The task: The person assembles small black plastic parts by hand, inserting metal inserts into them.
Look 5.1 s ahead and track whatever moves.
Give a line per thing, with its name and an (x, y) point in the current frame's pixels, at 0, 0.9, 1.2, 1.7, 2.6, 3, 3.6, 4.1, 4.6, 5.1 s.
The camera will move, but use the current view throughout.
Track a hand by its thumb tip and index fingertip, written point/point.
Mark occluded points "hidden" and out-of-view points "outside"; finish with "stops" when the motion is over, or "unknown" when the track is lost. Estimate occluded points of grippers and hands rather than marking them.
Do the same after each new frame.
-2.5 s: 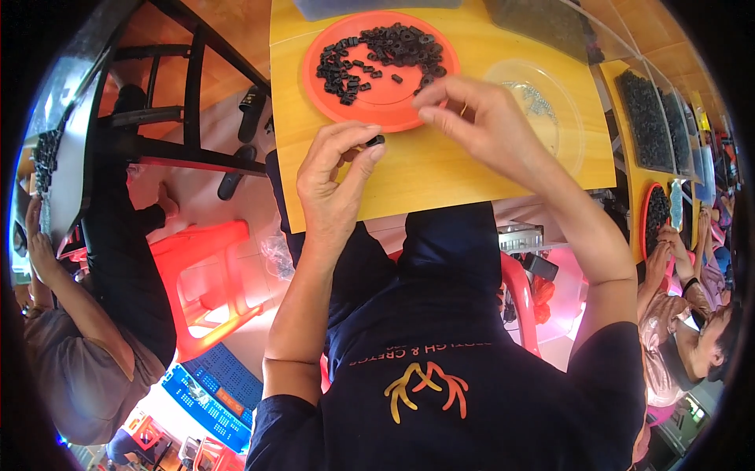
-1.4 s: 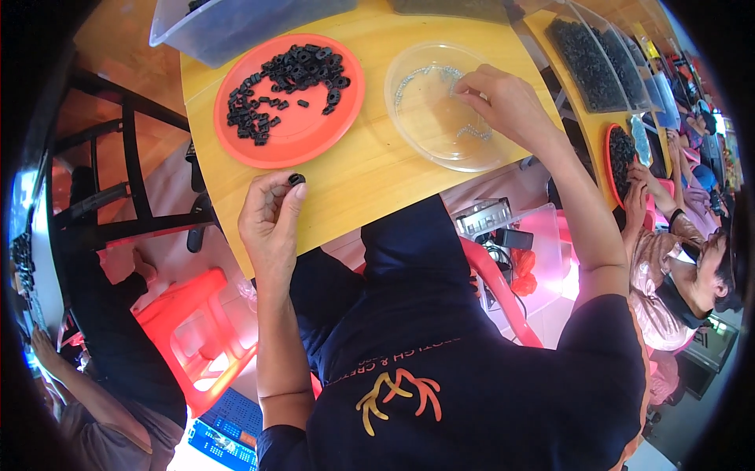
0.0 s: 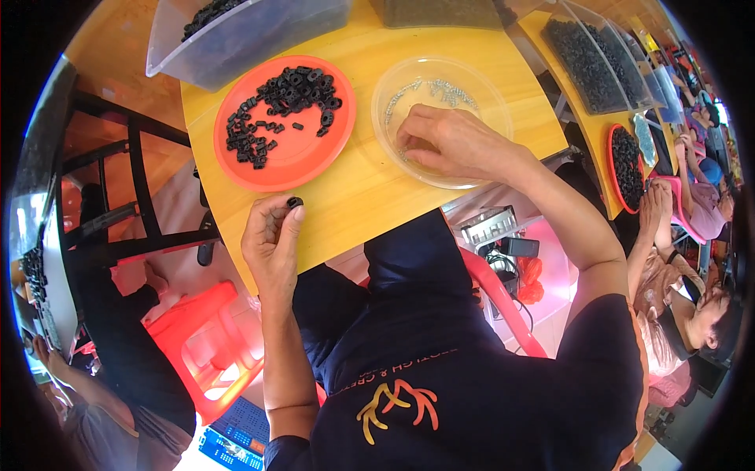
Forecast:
black plastic oval housing: (294, 203) (318, 190) (336, 189) (343, 191) (293, 197) (291, 197) (303, 196) (317, 213) (320, 224) (314, 203)
small metal spring: hidden (419, 107) (395, 138) (343, 189) (294, 195) (293, 194) hidden hidden hidden hidden
small black plastic plunger: (297, 126) (297, 126) (297, 126) (297, 126) (286, 154) (280, 171) (291, 200) (316, 214) (321, 225) (316, 205)
left hand: (298, 210)/(290, 198) (323, 200)/(318, 188) (339, 198)/(334, 186) (346, 203)/(340, 192) (298, 208)/(295, 196) (292, 204)/(291, 191) (305, 204)/(299, 190) (320, 219)/(317, 206) (319, 229)/(319, 215) (315, 212)/(312, 193)
right hand: (414, 151)/(409, 141) (424, 101)/(419, 104) (404, 131)/(392, 130) (357, 184)/(347, 179) (308, 121)/(314, 108) (293, 168)/(291, 163) (302, 189)/(299, 187) (335, 217)/(351, 202) (330, 224)/(352, 227) (321, 206)/(343, 205)

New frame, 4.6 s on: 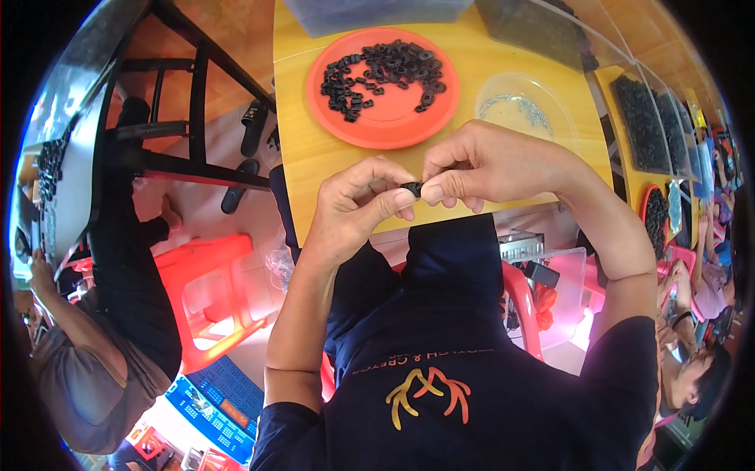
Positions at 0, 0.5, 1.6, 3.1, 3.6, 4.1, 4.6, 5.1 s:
black plastic oval housing: (412, 188) (413, 166) (408, 89) hidden hidden hidden hidden hidden
small black plastic plunger: (419, 188) (419, 166) hidden hidden hidden hidden hidden hidden
black plastic oval housing: hidden hidden hidden (417, 114) (402, 125) (386, 160) (394, 167) (422, 167)
left hand: (409, 193)/(409, 181) (412, 175)/(413, 157) (378, 174)/(365, 142) (382, 146)/(388, 122) (409, 138)/(401, 117) (386, 171)/(386, 153) (394, 176)/(397, 156) (420, 175)/(414, 160)
right hand: (426, 191)/(441, 200) (426, 170)/(432, 179) (421, 91)/(410, 97) (436, 108)/(430, 102) (413, 115)/(410, 117) (527, 107)/(528, 104) (519, 140)/(523, 133) (449, 163)/(443, 160)

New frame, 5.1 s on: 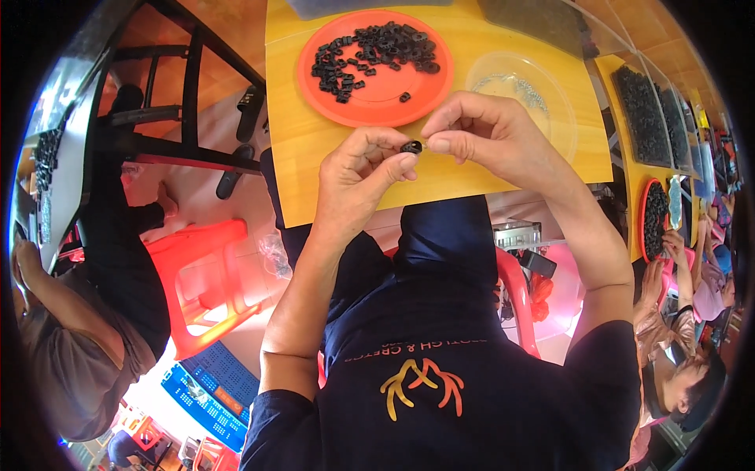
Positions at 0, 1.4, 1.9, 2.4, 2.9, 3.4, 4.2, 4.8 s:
black plastic oval housing: (410, 147) (370, 140) (380, 136) (393, 156) (400, 167) (391, 159) (393, 129) hidden
small metal spring: (423, 141) (373, 139) hidden hidden hidden hidden hidden hidden
small black plastic plunger: (405, 97) hidden (384, 130) (401, 155) (406, 166) hidden hidden hidden
left hand: (408, 155)/(402, 140) (368, 150)/(365, 137) (380, 143)/(376, 129) (394, 163)/(391, 150) (399, 172)/(399, 162) (391, 164)/(392, 152) (398, 145)/(395, 104) (363, 134)/(359, 115)
right hand: (437, 141)/(431, 139) (409, 94)/(416, 82) (390, 121)/(391, 124) (403, 156)/(415, 153) (411, 159)/(435, 158) (401, 161)/(418, 175) (405, 123)/(383, 128) (387, 50)/(387, 48)

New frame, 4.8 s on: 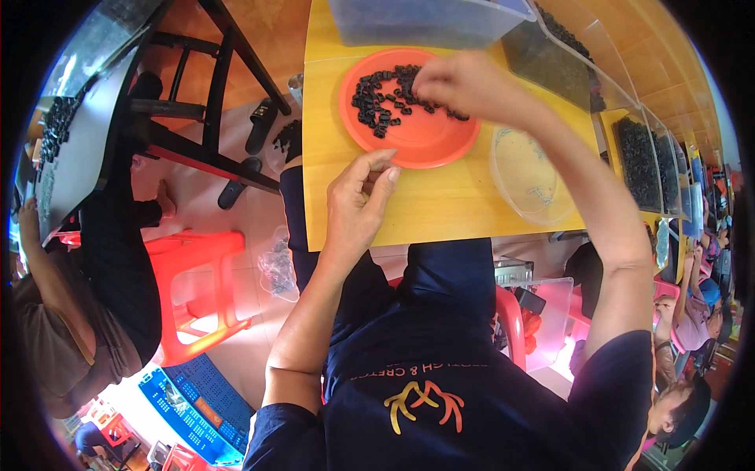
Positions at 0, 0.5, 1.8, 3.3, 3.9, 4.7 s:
black plastic oval housing: hidden hidden (390, 163) (388, 175) (443, 183) (399, 172)
small metal spring: hidden hidden hidden hidden (457, 173) (402, 171)
left hand: (393, 171)/(391, 152) (393, 178)/(392, 159) (391, 170)/(388, 152) (388, 183)/(388, 164) (439, 193)/(437, 181) (400, 183)/(397, 170)
right hand: (425, 94)/(423, 90) (450, 94)/(443, 85) (463, 142)/(461, 137) (514, 149)/(515, 141) (466, 179)/(458, 165) (411, 113)/(414, 106)

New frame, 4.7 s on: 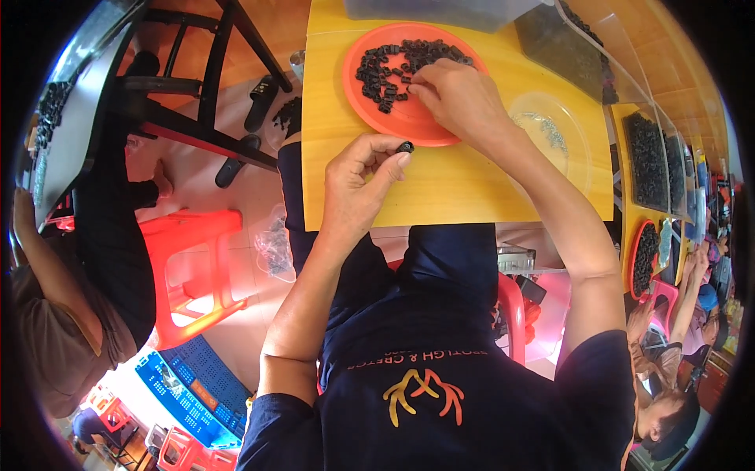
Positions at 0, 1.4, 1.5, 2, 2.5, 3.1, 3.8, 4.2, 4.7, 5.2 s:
black plastic oval housing: (405, 147) (432, 169) (436, 176) (431, 175) (433, 157) (431, 148) hidden hidden hidden hidden
black plastic oval housing: hidden hidden hidden hidden hidden hidden hidden hidden (414, 65) (437, 146)
left hand: (405, 158)/(402, 145) (431, 174)/(432, 167) (434, 182)/(434, 174) (430, 180)/(431, 173) (442, 172)/(445, 142) (433, 166)/(433, 119) (392, 151)/(391, 131) (395, 154)/(395, 139) (390, 150)/(391, 133) (438, 159)/(432, 132)
right hand: (419, 87)/(422, 80) (452, 170)/(460, 166) (455, 178)/(469, 176) (446, 176)/(459, 183) (465, 140)/(419, 158) (451, 128)/(426, 142) (436, 61)/(424, 52) (424, 68)/(416, 59) (428, 75)/(428, 63) (455, 154)/(445, 144)

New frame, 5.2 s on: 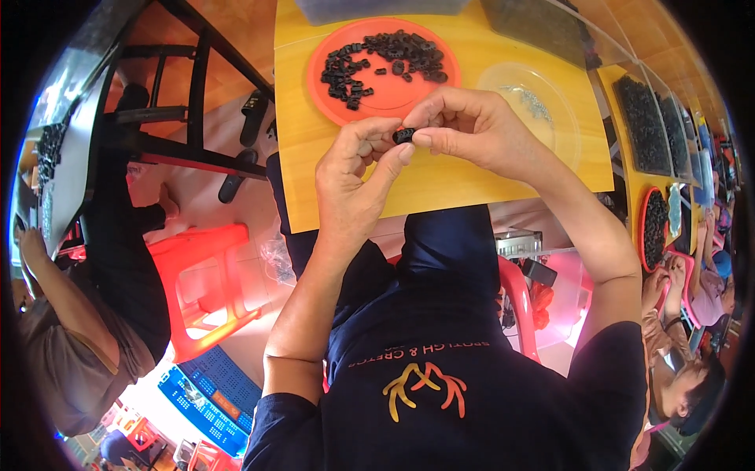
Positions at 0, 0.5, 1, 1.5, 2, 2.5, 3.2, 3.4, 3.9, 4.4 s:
black plastic oval housing: (403, 135) (371, 152) (376, 157) (412, 150) (402, 150) (384, 148) (379, 147) (377, 145) (378, 141) (390, 152)
small metal spring: hidden hidden hidden (446, 134) (407, 148) (386, 147) (381, 145) (379, 143) hidden hidden
small black plastic plunger: hidden hidden hidden (380, 73) (380, 73) (380, 73) (375, 78) (374, 79) (378, 133) (391, 150)
left hand: (407, 148)/(397, 123) (372, 163)/(367, 148) (374, 165)/(370, 150) (411, 159)/(409, 148) (405, 160)/(403, 147) (382, 158)/(381, 147) (379, 156)/(378, 143) (376, 154)/(377, 141) (377, 149)/(375, 135) (390, 155)/(390, 144)
right hand: (421, 140)/(410, 132) (499, 105)/(499, 101) (496, 93)/(502, 94) (461, 130)/(460, 126) (420, 157)/(415, 143) (406, 69)/(404, 63) (378, 75)/(382, 67) (382, 76)/(385, 68) (391, 125)/(386, 122) (401, 135)/(399, 134)

